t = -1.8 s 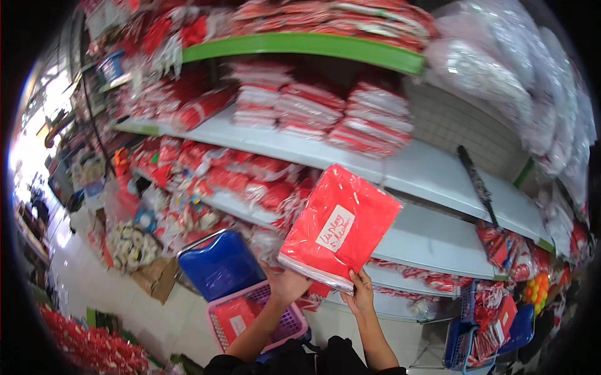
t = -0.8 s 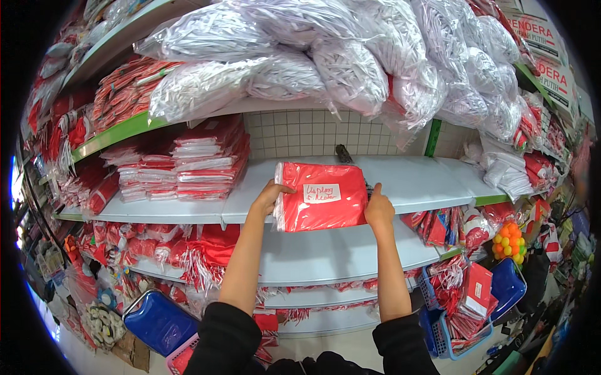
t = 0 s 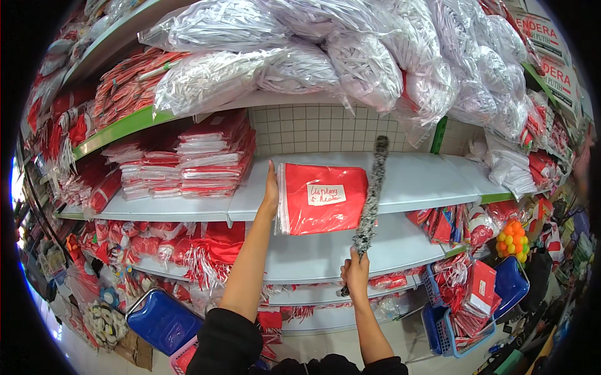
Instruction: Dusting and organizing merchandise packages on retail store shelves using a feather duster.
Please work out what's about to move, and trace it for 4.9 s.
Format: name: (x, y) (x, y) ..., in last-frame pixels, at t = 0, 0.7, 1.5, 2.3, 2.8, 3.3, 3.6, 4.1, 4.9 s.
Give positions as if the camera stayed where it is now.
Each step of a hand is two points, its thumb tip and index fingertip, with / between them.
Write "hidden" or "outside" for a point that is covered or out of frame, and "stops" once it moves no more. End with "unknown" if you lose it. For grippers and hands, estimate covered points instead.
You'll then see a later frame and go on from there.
red flag package with handwritten label: (322, 198) (323, 198) (327, 200) (329, 199) (327, 201) (330, 221) (356, 244) (380, 236) (328, 193)
gray feather duster: (368, 212) (369, 222) (309, 245) (343, 229) (409, 223) (396, 197) (418, 191) (416, 201) (347, 220)
left hand: (268, 163)/(290, 168) (266, 162)/(289, 167) (278, 166)/(286, 168) (296, 177)/(288, 166) (296, 176)/(295, 168) (308, 180)/(309, 171) (316, 202)/(306, 186) (400, 241)/(384, 217) (281, 170)/(298, 171)
right hand: (353, 250)/(350, 257) (344, 268)/(343, 274) (332, 294)/(332, 300) (355, 279)/(355, 290) (399, 260)/(396, 271) (389, 249)/(376, 240) (407, 241)/(394, 232) (395, 233)/(382, 230) (348, 258)/(340, 277)

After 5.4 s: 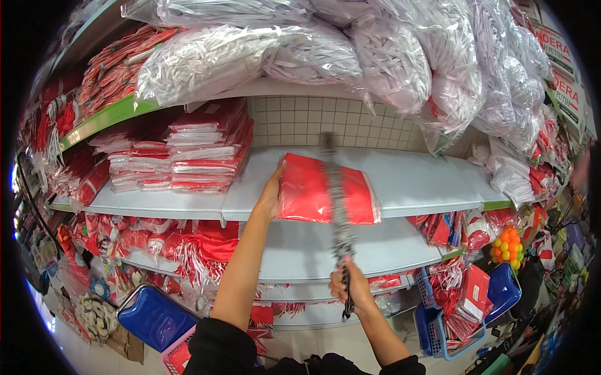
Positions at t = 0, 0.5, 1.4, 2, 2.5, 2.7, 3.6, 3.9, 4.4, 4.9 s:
red flag package with handwritten label: (327, 191) (327, 189) (318, 186) (305, 176) (280, 192) (285, 184) (273, 168) stops
gray feather duster: (340, 223) (332, 232) (375, 178) stops
left hand: (283, 160)/(301, 166) (285, 162)/(298, 165) (273, 164)/(293, 163) (265, 193)/(267, 172) (255, 195)/(257, 187) (272, 204)/(274, 200) (250, 194)/(251, 187) (247, 191)/(247, 184) (251, 207)/(247, 193) (224, 321)/(222, 310)
right hand: (354, 255)/(342, 271) (360, 265)/(355, 286) (331, 222)/(329, 189) (339, 167)/(337, 160) (274, 214)/(284, 201) (282, 207)/(289, 198) (266, 195)/(275, 179) (269, 197)/(275, 184) (272, 199)/(274, 182) (235, 320)/(231, 310)

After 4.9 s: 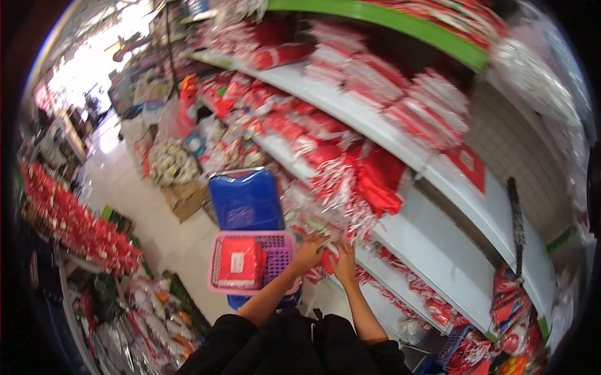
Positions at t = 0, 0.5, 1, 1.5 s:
left hand: (319, 248)/(327, 238) (241, 291)/(237, 284) (238, 296)/(232, 293) (236, 293)/(229, 295)
right hand: (331, 255)/(334, 244) (263, 291)/(265, 285) (255, 288)/(265, 284) (260, 286)/(265, 284)

